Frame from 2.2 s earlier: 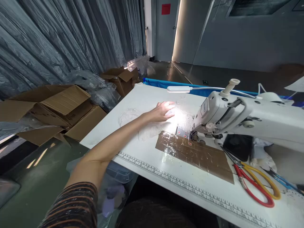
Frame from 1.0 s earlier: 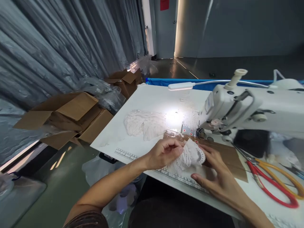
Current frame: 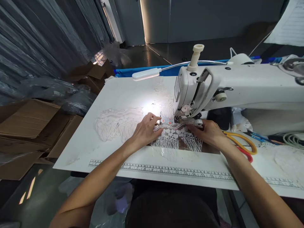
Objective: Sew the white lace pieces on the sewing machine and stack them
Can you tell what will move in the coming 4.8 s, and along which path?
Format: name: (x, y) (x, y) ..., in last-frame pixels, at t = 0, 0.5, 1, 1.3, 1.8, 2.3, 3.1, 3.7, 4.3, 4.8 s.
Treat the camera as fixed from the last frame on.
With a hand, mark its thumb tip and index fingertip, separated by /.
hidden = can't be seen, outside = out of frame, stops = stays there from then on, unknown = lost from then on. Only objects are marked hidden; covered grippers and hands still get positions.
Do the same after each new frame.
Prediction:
white lace piece: (176, 135) (177, 136) (168, 137) (165, 137) (165, 139) (164, 139) (164, 139) (166, 142) (167, 138) (168, 136)
left hand: (162, 128)/(162, 121) (173, 140)/(171, 128) (165, 134)/(162, 123) (162, 134)/(158, 123) (163, 133)/(158, 122) (163, 134)/(159, 123) (159, 131)/(159, 124) (170, 137)/(171, 137) (171, 135)/(174, 128) (171, 131)/(176, 126)
right hand: (189, 126)/(193, 131) (182, 134)/(184, 134) (180, 134)/(174, 128) (179, 135)/(172, 128) (181, 140)/(172, 135) (180, 146)/(170, 142) (181, 144)/(171, 141) (180, 145)/(171, 140) (180, 143)/(172, 137) (182, 140)/(172, 133)

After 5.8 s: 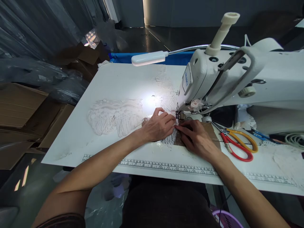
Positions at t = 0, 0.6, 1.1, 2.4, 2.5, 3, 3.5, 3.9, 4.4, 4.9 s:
white lace piece: (169, 132) (171, 128) (171, 123) (172, 124) (172, 124) (173, 123) (172, 120) (169, 114) (168, 109) (167, 107)
left hand: (174, 126)/(175, 123) (174, 127)/(175, 121) (175, 123)/(176, 116) (174, 129)/(172, 130) (174, 129)/(173, 131) (175, 133)/(173, 134) (174, 136)/(174, 135) (172, 135)/(174, 131) (173, 134)/(176, 127) (173, 132)/(175, 123)
right hand: (183, 135)/(175, 128) (182, 129)/(175, 121) (184, 130)/(177, 122) (188, 134)/(182, 131) (188, 131)/(182, 128) (186, 130)/(176, 123) (185, 131)/(176, 127) (184, 128)/(176, 122) stops

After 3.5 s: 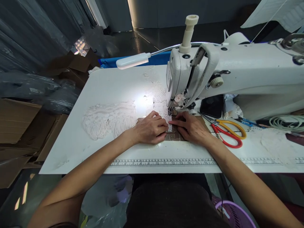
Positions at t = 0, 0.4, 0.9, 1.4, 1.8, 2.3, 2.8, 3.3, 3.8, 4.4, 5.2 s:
white lace piece: (165, 118) (163, 113) (161, 108) (160, 107) (160, 105) (159, 103) (159, 104) (157, 99) (158, 102) stops
white lace piece: hidden hidden hidden hidden hidden hidden hidden hidden (120, 123) (159, 131) (179, 136)
left hand: (167, 133)/(168, 132) (165, 131)/(168, 128) (166, 131)/(169, 124) (167, 129)/(169, 120) (168, 129)/(169, 117) (168, 130)/(170, 115) (166, 116)/(166, 105) (157, 100)/(160, 95) (130, 121)/(122, 125) (162, 142)/(159, 142) (163, 134)/(170, 131)
right hand: (178, 127)/(170, 124) (177, 124)/(169, 119) (177, 125)/(169, 119) (176, 124)/(170, 118) (181, 120)/(176, 116) (179, 124)/(179, 117) (183, 134)/(179, 122) (184, 136)/(179, 125) (183, 138)/(180, 126) (178, 149)/(172, 134) (192, 126)/(189, 129)

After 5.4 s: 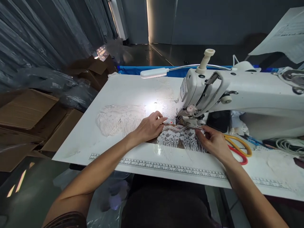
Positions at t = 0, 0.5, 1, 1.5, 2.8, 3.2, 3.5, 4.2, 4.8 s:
white lace piece: (181, 136) (184, 137) (168, 137) (166, 136) (165, 135) (164, 135) (167, 137) (169, 137) (170, 135)
left hand: (163, 124)/(167, 120) (174, 144)/(175, 137) (169, 135)/(166, 122) (167, 133)/(162, 119) (166, 130)/(160, 118) (162, 128)/(159, 117) (171, 131)/(172, 128) (174, 133)/(175, 125) (174, 132)/(177, 124)
right hand: (196, 132)/(195, 134) (193, 135)/(193, 133) (184, 132)/(179, 127) (181, 136)/(175, 127) (182, 145)/(172, 139) (182, 145)/(172, 139) (182, 145)/(172, 139) (182, 142)/(173, 135) (183, 139)/(174, 133)

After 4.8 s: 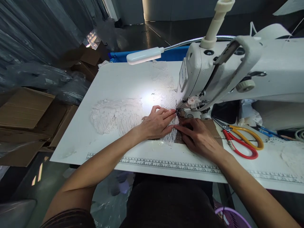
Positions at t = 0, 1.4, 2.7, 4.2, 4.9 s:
white lace piece: (170, 130) (170, 128) (169, 121) (169, 118) (170, 119)
left hand: (174, 127)/(177, 117) (174, 127)/(176, 122) (168, 108)/(170, 107) (176, 130)/(175, 130) (175, 131)/(174, 132)
right hand: (184, 134)/(174, 127) (183, 132)/(175, 124) (194, 135)/(186, 122) (188, 134)/(178, 133) (187, 128)/(177, 123)

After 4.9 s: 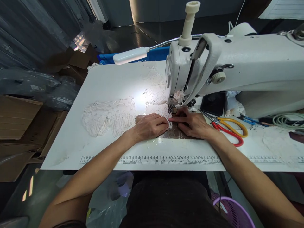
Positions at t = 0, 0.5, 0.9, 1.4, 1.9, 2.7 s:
white lace piece: (162, 116) (160, 110) (159, 106) (158, 103) (158, 101) (157, 98)
left hand: (168, 128)/(167, 128) (167, 129)/(167, 126) (165, 128)/(168, 121) (166, 126)/(168, 118) (166, 126)/(169, 114) (167, 125)/(169, 109)
right hand: (179, 123)/(169, 120) (176, 122)/(169, 117) (177, 122)/(168, 117) (176, 122)/(170, 116) (182, 117)/(177, 116) (184, 117)/(179, 113)

